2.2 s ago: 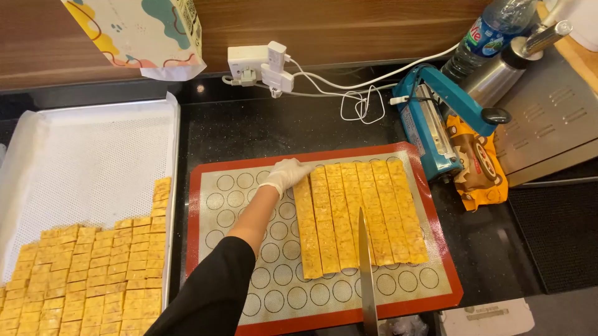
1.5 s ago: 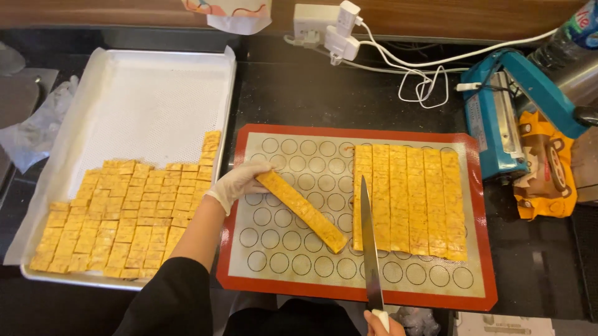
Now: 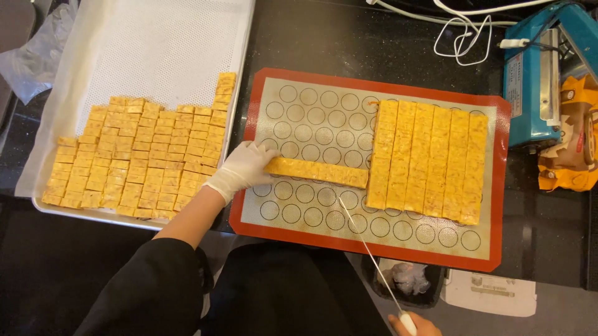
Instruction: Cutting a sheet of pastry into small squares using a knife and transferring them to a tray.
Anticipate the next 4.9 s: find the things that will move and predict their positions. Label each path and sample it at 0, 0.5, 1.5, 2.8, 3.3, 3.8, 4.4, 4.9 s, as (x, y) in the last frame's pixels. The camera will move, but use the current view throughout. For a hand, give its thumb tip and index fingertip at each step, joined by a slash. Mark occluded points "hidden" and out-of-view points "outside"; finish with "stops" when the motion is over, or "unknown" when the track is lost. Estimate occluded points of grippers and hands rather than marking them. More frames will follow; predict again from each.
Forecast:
long knife with white handle: (376, 264) (383, 271) (391, 266) (374, 234) (374, 231) (374, 227) (367, 193) (365, 174)
long yellow pastry strip: (317, 172) (313, 170) (312, 172) (312, 152) (312, 154) (317, 150) (311, 158) (309, 158)
left hand: (275, 181)/(279, 155) (343, 189)/(336, 162) (260, 174)/(264, 153) (272, 166)/(256, 144) (270, 168)/(256, 151) (289, 177)/(271, 142) (349, 177)/(351, 154) (346, 175)/(348, 153)
right hand: (388, 312)/(396, 326) (387, 316)/outside (397, 313)/outside (377, 282)/(383, 300) unknown

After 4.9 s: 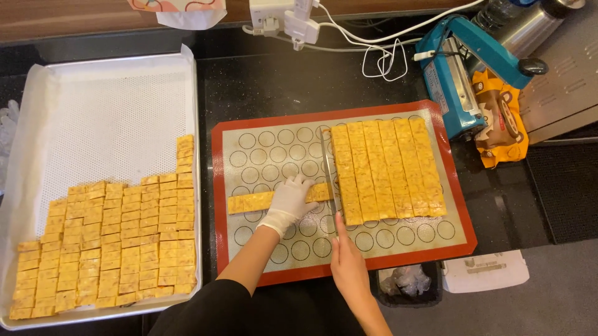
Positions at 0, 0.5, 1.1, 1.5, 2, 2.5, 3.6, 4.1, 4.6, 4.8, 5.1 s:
long knife with white handle: (334, 201) (331, 200) (329, 199) (324, 185) (327, 197) (329, 194) (318, 197) (318, 194) (318, 196) (319, 197) (330, 194)
right hand: (333, 241)/(340, 213) (328, 241)/(336, 213) (330, 241)/(337, 213) (325, 218)/(330, 192) (328, 238)/(332, 210) (327, 225)/(334, 200) (318, 235)/(325, 208) (316, 228)/(324, 202) (317, 233)/(325, 207) (318, 232)/(326, 206) (331, 227)/(339, 201)

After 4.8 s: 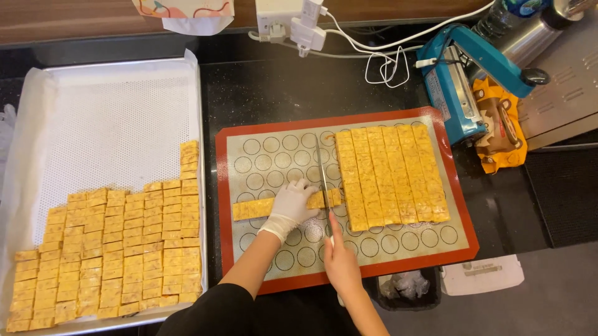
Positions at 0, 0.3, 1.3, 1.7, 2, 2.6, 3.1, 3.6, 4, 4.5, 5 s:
long knife with white handle: (326, 203) (339, 200) (388, 235) (336, 235) (380, 237) (397, 226) (397, 228) (362, 226) (333, 218) (324, 210) (320, 207)
left hand: (318, 210)/(316, 189) (325, 213)/(315, 184) (328, 202)/(310, 158) (292, 253)/(259, 219) (295, 257)/(266, 224) (291, 257)/(266, 226) (290, 256)/(266, 225) (289, 253)/(267, 227) (300, 225)/(291, 200) (313, 212)/(310, 187) (314, 210)/(309, 189)
right hand: (326, 238)/(333, 211) (341, 233)/(347, 207) (395, 285)/(400, 260) (360, 275)/(354, 247) (390, 284)/(390, 260) (407, 273)/(408, 250) (405, 280)/(406, 259) (373, 279)/(378, 248) (338, 256)/(341, 228) (326, 246)/(331, 220) (322, 242)/(329, 216)

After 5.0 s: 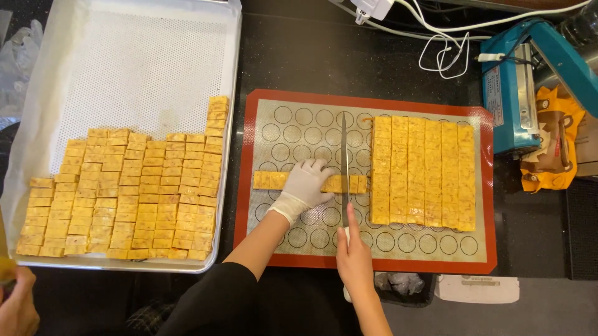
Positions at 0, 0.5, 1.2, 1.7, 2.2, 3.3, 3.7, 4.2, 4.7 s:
long knife with white handle: (345, 193) (344, 192) (343, 185) (344, 196) (342, 176) (343, 205) (341, 189) (342, 200) (343, 197)
left hand: (334, 195)/(332, 172) (335, 196)/(335, 172) (335, 196)/(335, 173) (337, 196)/(337, 172) (335, 194)/(335, 176) (335, 198)/(336, 173) (320, 198)/(316, 174) stops
right hand: (340, 230)/(351, 204) (339, 230)/(350, 203) (338, 218)/(349, 194) (339, 234)/(351, 207) (337, 207)/(347, 181) (340, 239)/(351, 210) (339, 220)/(349, 192) (339, 233)/(349, 205) (341, 227)/(351, 198)

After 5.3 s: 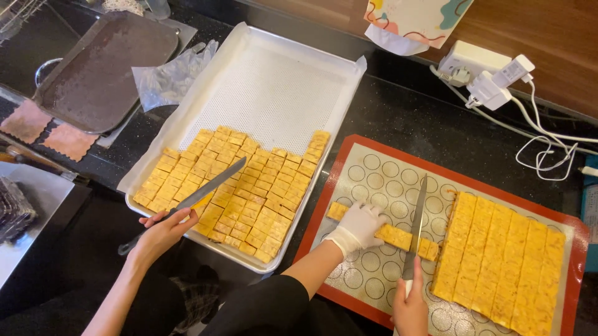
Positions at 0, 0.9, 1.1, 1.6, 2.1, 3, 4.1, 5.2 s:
long knife with white handle: (412, 250) (412, 237) (413, 236) (413, 236) (409, 230) (412, 221) (411, 211) (403, 234)
long yellow pastry strip: (370, 227) (368, 204) (368, 203) (368, 202) (368, 203) (365, 203) stops
left hand: (383, 243)/(384, 222) (375, 218)/(373, 200) (376, 218)/(376, 197) (377, 215)/(377, 195) (377, 216)/(379, 196) (392, 224)/(394, 204) (391, 222)/(395, 203) (386, 222)/(389, 199)
right hand: (402, 281)/(419, 257) (403, 266)/(419, 242) (405, 263)/(419, 240) (405, 262)/(419, 240) (399, 255)/(414, 233) (398, 253)/(414, 231) (398, 231)/(414, 211) (391, 264)/(407, 243)

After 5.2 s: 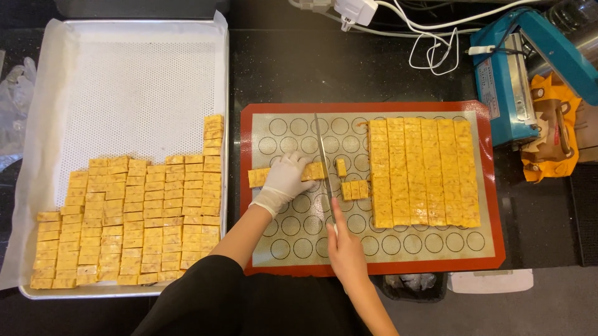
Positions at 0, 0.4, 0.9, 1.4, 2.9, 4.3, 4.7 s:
long knife with white handle: (330, 193) (323, 191) (320, 186) (319, 188) (310, 183) (313, 192) (313, 192)
right hand: (329, 227)/(337, 200) (323, 223)/(331, 196) (318, 214)/(325, 184) (319, 216)/(326, 188) (308, 214)/(315, 187) (312, 224)/(320, 195) (311, 223)/(320, 195)

